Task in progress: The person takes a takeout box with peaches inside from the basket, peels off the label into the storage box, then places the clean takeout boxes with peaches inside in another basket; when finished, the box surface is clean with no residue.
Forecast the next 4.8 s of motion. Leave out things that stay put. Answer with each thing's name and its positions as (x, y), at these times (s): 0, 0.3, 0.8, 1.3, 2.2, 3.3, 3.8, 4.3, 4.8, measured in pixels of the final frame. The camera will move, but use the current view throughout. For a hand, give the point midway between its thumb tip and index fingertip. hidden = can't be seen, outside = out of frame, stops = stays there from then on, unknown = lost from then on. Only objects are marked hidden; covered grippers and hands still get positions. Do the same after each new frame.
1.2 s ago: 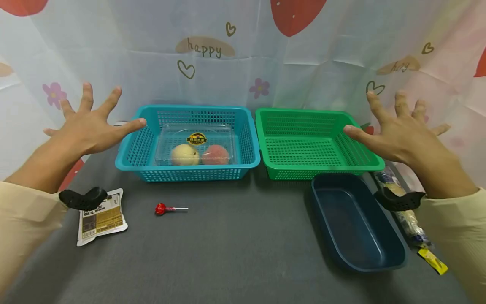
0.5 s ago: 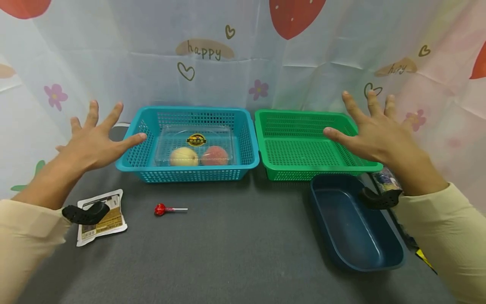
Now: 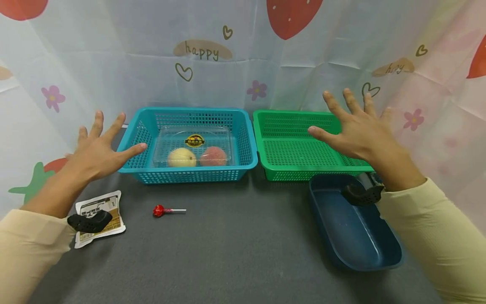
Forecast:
left hand: (137, 131) (138, 135) (143, 143) (145, 148) (145, 154) (145, 154) unknown
right hand: (312, 113) (301, 114) unknown

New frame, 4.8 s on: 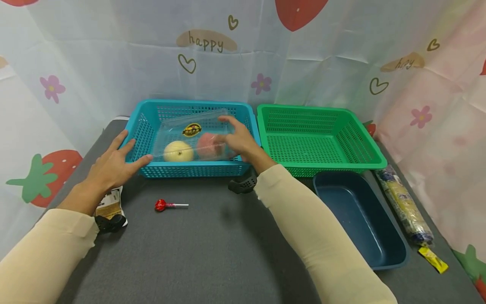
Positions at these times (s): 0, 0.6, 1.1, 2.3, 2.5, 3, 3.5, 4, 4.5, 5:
clear plastic takeout box with two peaches: (192, 138) (197, 131) (202, 126) (229, 151) (235, 162) (245, 175) (256, 197) (262, 212) (261, 217) (261, 216)
round black and gold label sticker: (192, 129) (198, 118) (204, 112) (233, 135) (239, 145) (250, 159) (262, 181) (265, 198) (263, 203) (263, 204)
right hand: (216, 129) (225, 118) (233, 114) (269, 138) (275, 147) (288, 161) (297, 182) (296, 198) (293, 202) (292, 203)

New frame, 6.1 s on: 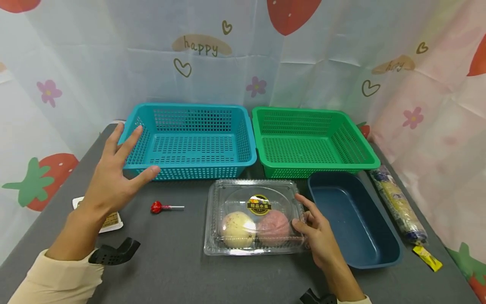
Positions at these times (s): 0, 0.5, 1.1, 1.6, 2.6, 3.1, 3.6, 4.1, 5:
left hand: (153, 147) (175, 165) (198, 184) (214, 193) (227, 201) stops
right hand: (288, 202) (287, 203) (287, 202) (287, 202) (288, 202) (291, 198) (275, 186) (256, 188) (254, 195)

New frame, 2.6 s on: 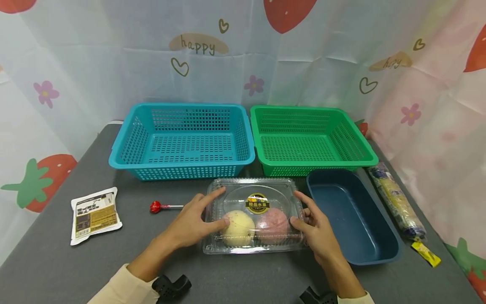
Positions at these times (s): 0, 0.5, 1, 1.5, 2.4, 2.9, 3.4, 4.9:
round black and gold label sticker: (257, 203) (257, 203) (257, 203) (257, 203) (257, 205) (257, 202) (267, 193) (326, 193)
right hand: (286, 200) (290, 196) (273, 184) (254, 187) (252, 194) (254, 189) (263, 180) (317, 179)

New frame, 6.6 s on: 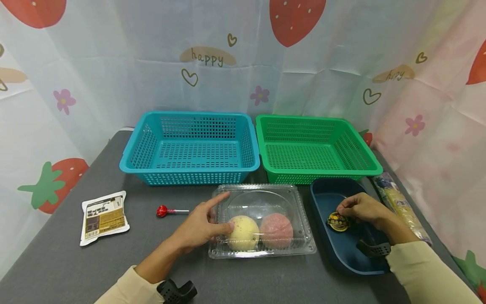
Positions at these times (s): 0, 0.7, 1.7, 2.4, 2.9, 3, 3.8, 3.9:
right hand: (327, 207) (327, 207) (346, 173) (358, 157) (357, 159) (357, 161) (354, 167) (354, 167)

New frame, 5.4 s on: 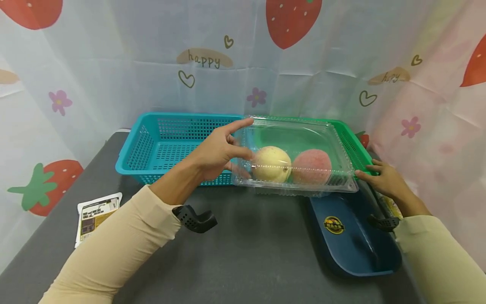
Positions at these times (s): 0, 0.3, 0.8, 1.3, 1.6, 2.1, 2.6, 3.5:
clear plastic takeout box with two peaches: (293, 155) (303, 146) (314, 139) (314, 140) (313, 141) (307, 148) (305, 151) (306, 154)
left hand: (251, 138) (263, 127) (276, 124) (278, 127) (278, 128) (278, 135) (281, 141) (283, 150)

